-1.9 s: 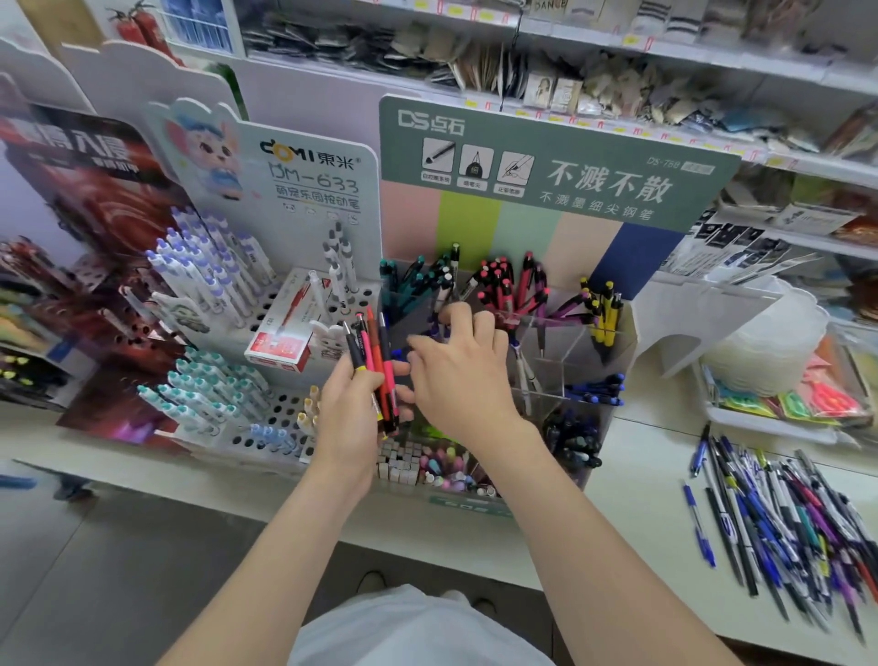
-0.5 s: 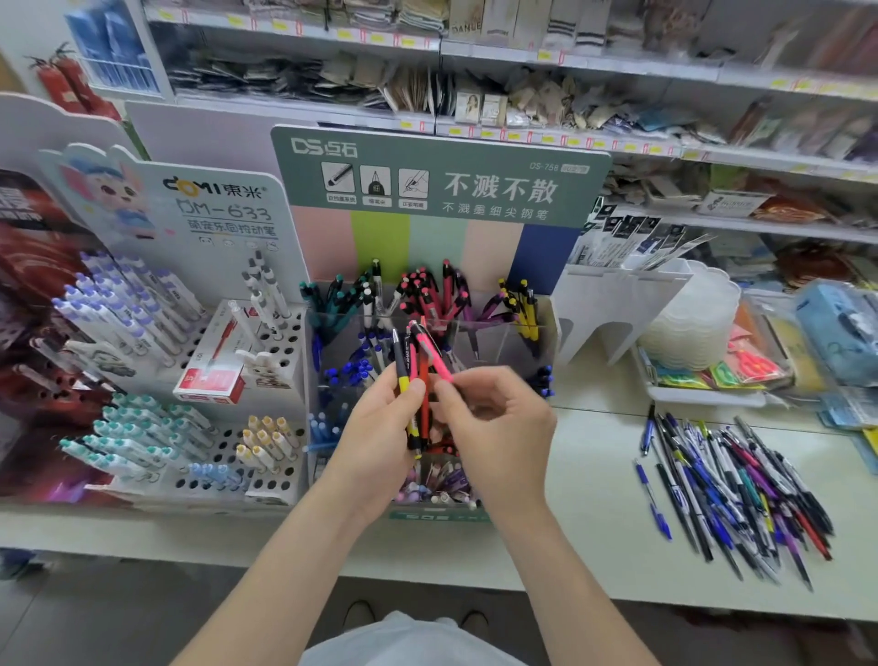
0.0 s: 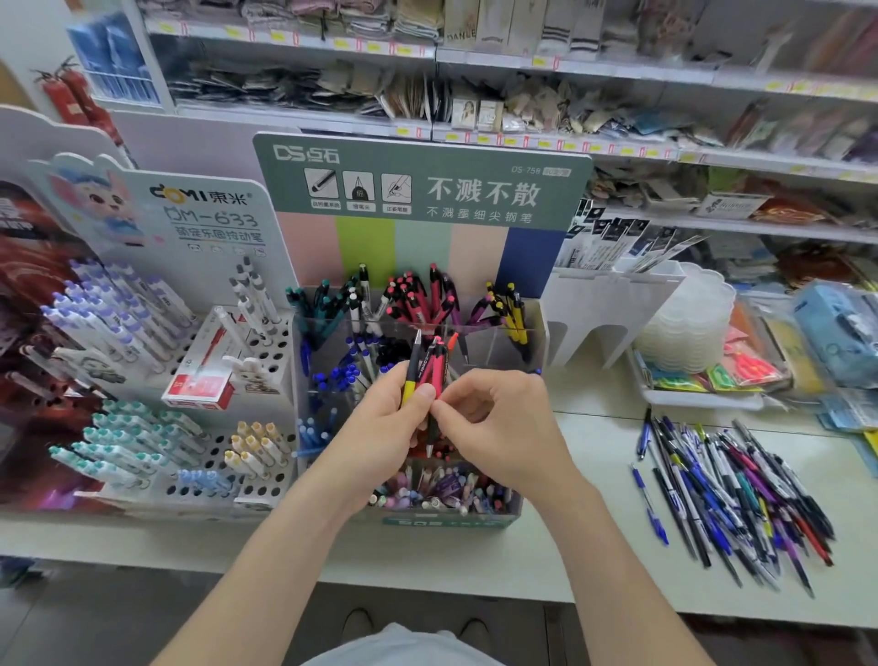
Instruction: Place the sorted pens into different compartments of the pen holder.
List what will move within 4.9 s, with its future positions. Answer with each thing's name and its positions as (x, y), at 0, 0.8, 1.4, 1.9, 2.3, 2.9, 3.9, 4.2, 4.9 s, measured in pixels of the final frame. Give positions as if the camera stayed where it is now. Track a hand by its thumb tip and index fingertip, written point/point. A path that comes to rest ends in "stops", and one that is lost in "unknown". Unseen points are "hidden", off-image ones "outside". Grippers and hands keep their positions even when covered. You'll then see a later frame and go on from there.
yellow and black pen: (410, 380) (421, 383) (347, 335) (342, 340) (346, 380) (358, 439) (563, 313) (529, 299) (531, 300)
orange-red pen: (427, 371) (435, 376) (363, 319) (360, 342) (362, 368) (459, 436) hidden hidden hidden
pink and black pens: (438, 371) (448, 379) (430, 297) (415, 311) hidden hidden hidden hidden hidden
left hand: (431, 382)/(450, 384) (435, 393)/(456, 390) (358, 330)/(377, 322) (350, 334)/(371, 330) (354, 362)/(374, 360) (358, 424)/(382, 423) (496, 365)/(507, 330) (508, 372)/(515, 317) (578, 424)/(600, 431)
right hand: (437, 398)/(440, 406) (452, 330)/(446, 353) (434, 262)/(445, 280) (417, 299)/(417, 273) (434, 348)/(430, 345) (479, 432)/(461, 430) (602, 309)/(587, 306) (527, 304)/(531, 280) (603, 455)/(585, 439)

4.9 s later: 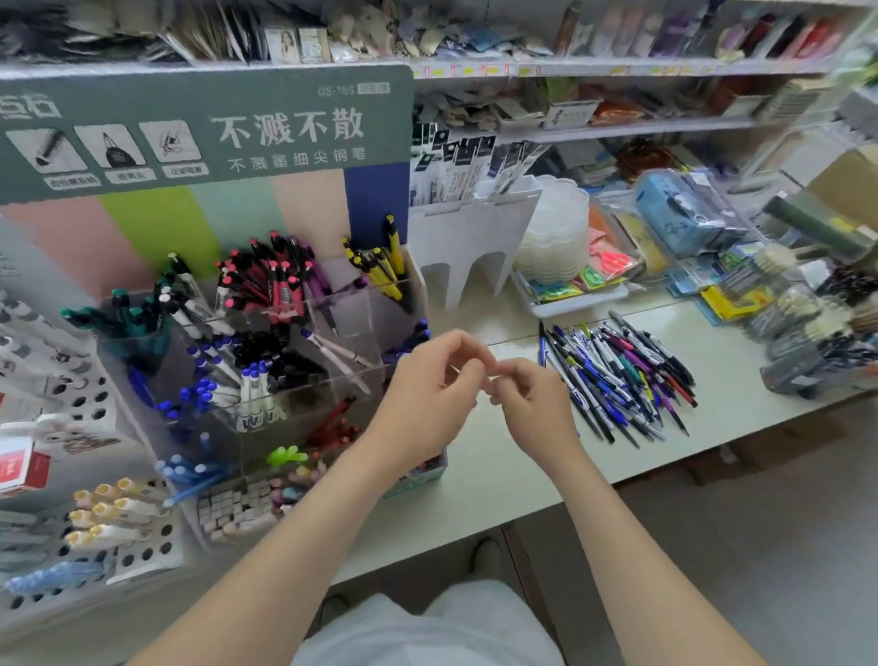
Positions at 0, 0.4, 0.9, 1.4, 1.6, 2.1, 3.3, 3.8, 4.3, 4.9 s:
clear pen with blue cap: (554, 404) (554, 404) (590, 390) (622, 343) (622, 343) (622, 343) (635, 367) (636, 372) (619, 366) (598, 359)
blue pen with dark grip: (542, 345) (542, 345) (542, 340) (529, 390) (534, 399) (544, 410) (558, 424) (561, 430) (551, 422) (528, 408)
slim black pen: (567, 393) (567, 393) (567, 393) (567, 393) (567, 393) (567, 393) hidden hidden hidden (538, 407)
white pens with blue tips: hidden hidden hidden (631, 335) (631, 335) (631, 335) (641, 357) (637, 369) (632, 366) (597, 358)
black pen with grey tip: hidden hidden hidden hidden hidden (574, 394) hidden hidden (568, 425) hidden
left hand: (470, 365)/(492, 366) (547, 383)/(558, 375) (529, 384)/(541, 353) (535, 414)/(534, 406) (541, 408)/(539, 397) (537, 396)/(544, 336) (543, 404)/(571, 363) (543, 409)/(578, 382) (533, 414)/(560, 387) (512, 414)/(514, 370)
right hand: (505, 384)/(486, 374) (585, 411)/(580, 412) (568, 422)/(576, 409) (562, 400)/(575, 401) (584, 415)/(596, 398) (602, 427)/(602, 398) (601, 416)/(596, 402) (596, 425)/(590, 407) (571, 417)/(584, 398) (566, 425)/(563, 422)

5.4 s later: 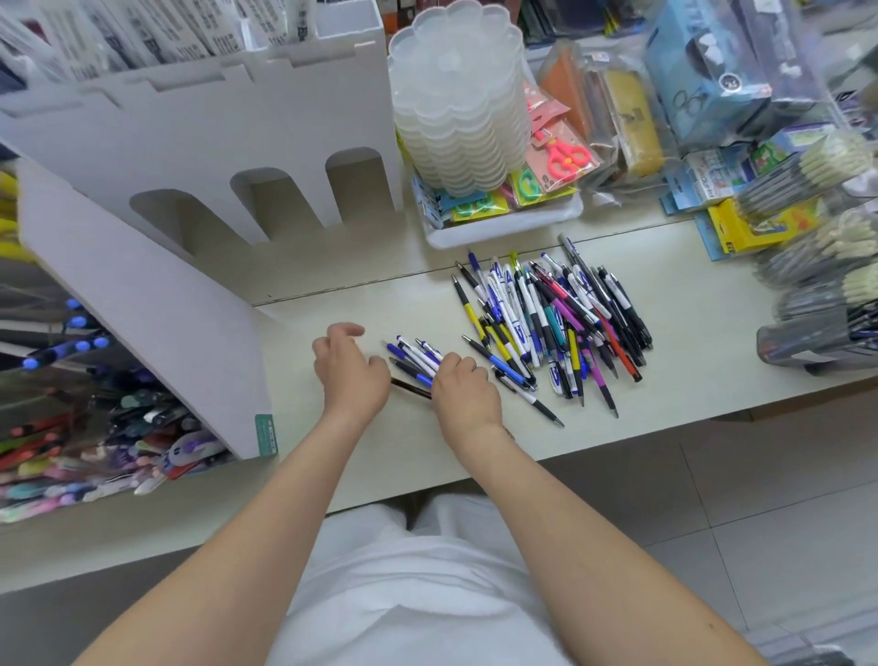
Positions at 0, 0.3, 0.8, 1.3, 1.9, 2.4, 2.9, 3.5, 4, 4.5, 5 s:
clear pen with blue cap: (409, 361) (401, 364) (429, 375) (435, 364) (475, 308) (381, 319) (372, 351) (241, 630) hidden hidden hidden
blue pen with dark grip: (410, 372) (405, 369) (428, 382) (427, 360) hidden hidden (432, 339) (377, 387) (166, 506) outside outside
slim black pen: (412, 389) (409, 420) (421, 397) hidden hidden hidden hidden hidden hidden hidden hidden
white pens with blue tips: (421, 356) (420, 357) (455, 356) (510, 331) (478, 288) (387, 323) (375, 340) (266, 494) hidden hidden hidden
black pen with grey tip: hidden hidden hidden (504, 417) (458, 380) (411, 273) (396, 275) (384, 328) (216, 442) (109, 501) (9, 607)
black retractable pen: hidden hidden hidden hidden hidden hidden (341, 281) (323, 317) (119, 444) outside outside
left hand: (367, 362)/(362, 333) (387, 395)/(384, 390) (384, 388)/(403, 381) (386, 371)/(400, 361) (457, 372)/(468, 352) (439, 277)/(451, 297) (428, 286)/(418, 279) (393, 368)/(401, 324) (176, 538)/(210, 462) outside outside
right hand: (456, 393)/(459, 375) (465, 388)/(458, 379) (468, 378)/(488, 375) (474, 373)/(475, 369) (444, 314)/(459, 321) (405, 360)/(423, 265) (459, 335)/(409, 329) (392, 307)/(371, 308) (136, 355)/(135, 342) (51, 418)/(25, 457) outside

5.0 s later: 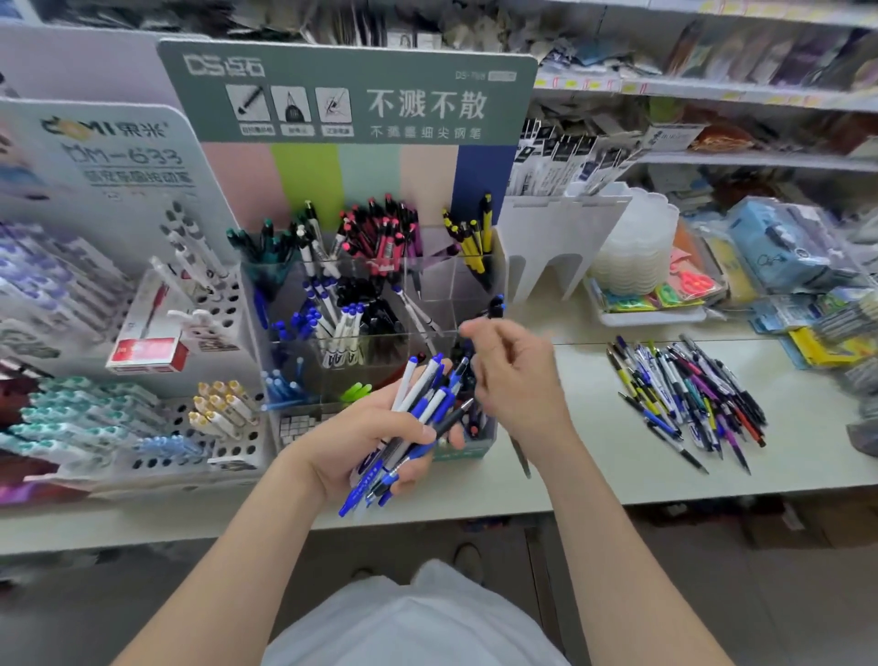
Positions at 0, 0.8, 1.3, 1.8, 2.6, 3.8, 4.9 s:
clear pen with blue cap: (377, 464) (362, 461) (322, 432) (326, 420) (351, 427) (375, 405) (408, 394)
blue pen with dark grip: (429, 419) (408, 416) (347, 388) (347, 388) (381, 388) (467, 309) (497, 298)
white pens with blue tips: (412, 398) (391, 397) (313, 374) (313, 366) (342, 370) (359, 365) (395, 368)
black pen with grey tip: (513, 439) (488, 379) (450, 270) (397, 293) hidden hidden hidden
black retractable pen: (460, 373) (482, 332) (457, 264) (397, 289) hidden hidden hidden
left hand: (436, 442)/(459, 393) (407, 436)/(423, 408) (348, 383)/(365, 350) (346, 371)/(352, 345) (371, 379)/(385, 357) (392, 352)/(398, 325) (426, 352)/(428, 317)
right hand: (478, 323)/(465, 342) (510, 287)/(496, 302) (463, 231)/(429, 239) (372, 277)/(404, 257) (385, 331)/(376, 353) (453, 277)/(448, 309) (484, 284)/(501, 281)

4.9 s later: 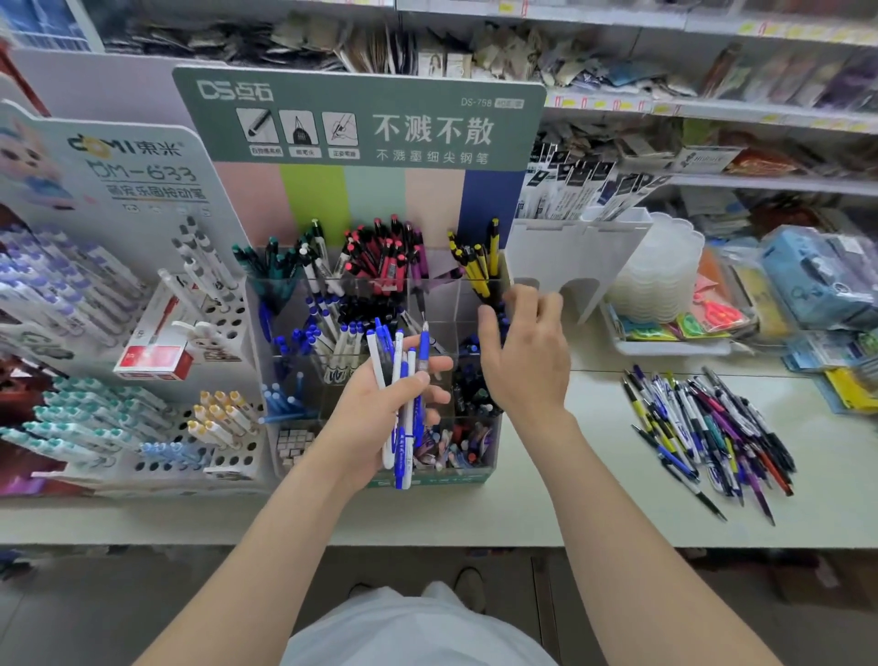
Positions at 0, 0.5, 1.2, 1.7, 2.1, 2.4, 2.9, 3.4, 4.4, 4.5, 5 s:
clear pen with blue cap: (401, 419) (400, 398) (360, 362) (357, 360) (309, 351) (294, 335) hidden hidden hidden hidden hidden
blue pen with dark grip: (502, 324) (482, 325) (482, 325) (482, 325) (482, 325) (482, 325) (482, 325) (482, 325) (482, 325) (482, 325) hidden
slim black pen: hidden hidden hidden hidden (326, 401) (282, 413) (234, 454) (246, 409) hidden hidden hidden
white pens with blue tips: (390, 391) (385, 382) (337, 361) (323, 373) (294, 403) (251, 396) (228, 413) (223, 405) (342, 328) (353, 311) (436, 332)
left hand: (422, 377)/(427, 341) (410, 353)/(425, 332) (333, 318)/(354, 321) (303, 327)/(337, 340) (269, 347)/(310, 360) (250, 347)/(262, 354) (272, 376)/(285, 369) (244, 359)/(272, 343) (342, 297)/(369, 332) (366, 294)/(391, 329) (449, 337)/(441, 337)
right hand: (487, 310)/(505, 307) (426, 371)/(440, 372) (427, 357)/(421, 354) (374, 363)/(372, 357) (336, 351)/(337, 343) (320, 317)/(312, 319) (247, 333)/(236, 352) (293, 317)/(290, 310) (374, 348)/(360, 335) (390, 351)/(374, 335) (439, 304)/(433, 306)

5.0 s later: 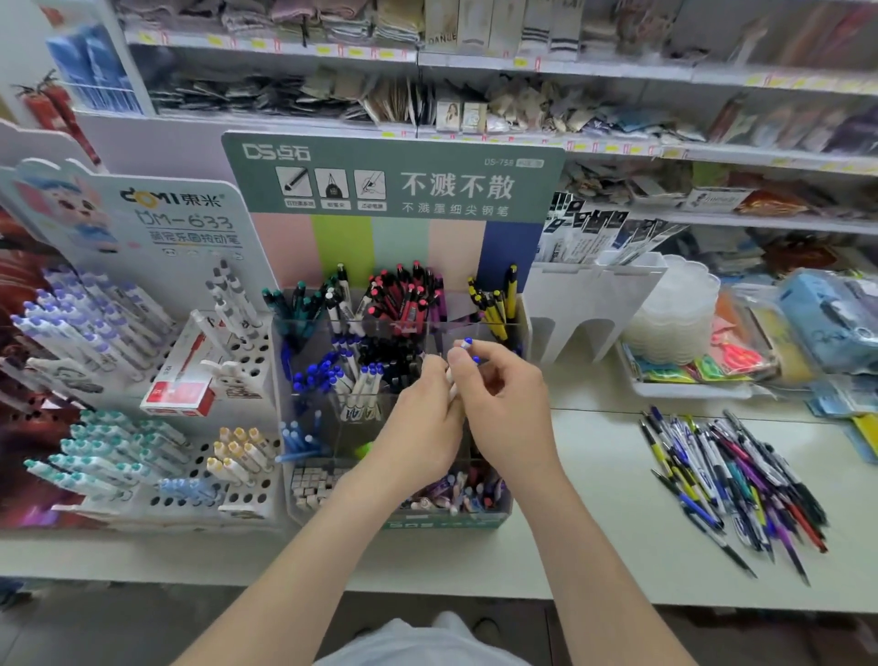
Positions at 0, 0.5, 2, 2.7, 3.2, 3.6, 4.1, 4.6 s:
slim black pen: hidden hidden (371, 412) (354, 361) (385, 344) (419, 364) hidden hidden
white pens with blue tips: (456, 378) (458, 388) (439, 389) (447, 385) stops
left hand: (468, 381)/(459, 381) (471, 405)/(457, 391) (359, 379)/(372, 362) (340, 352)/(328, 317) (353, 332)/(339, 328) (399, 392)/(386, 356) (360, 388)/(363, 354) (485, 450)/(484, 450)
right hand: (459, 349)/(452, 351) (456, 356)/(450, 374) (445, 366)/(441, 362) (463, 341)/(457, 329) (438, 352)/(430, 341) (443, 336)/(435, 343) (393, 370)/(413, 334) (539, 446)/(517, 435)

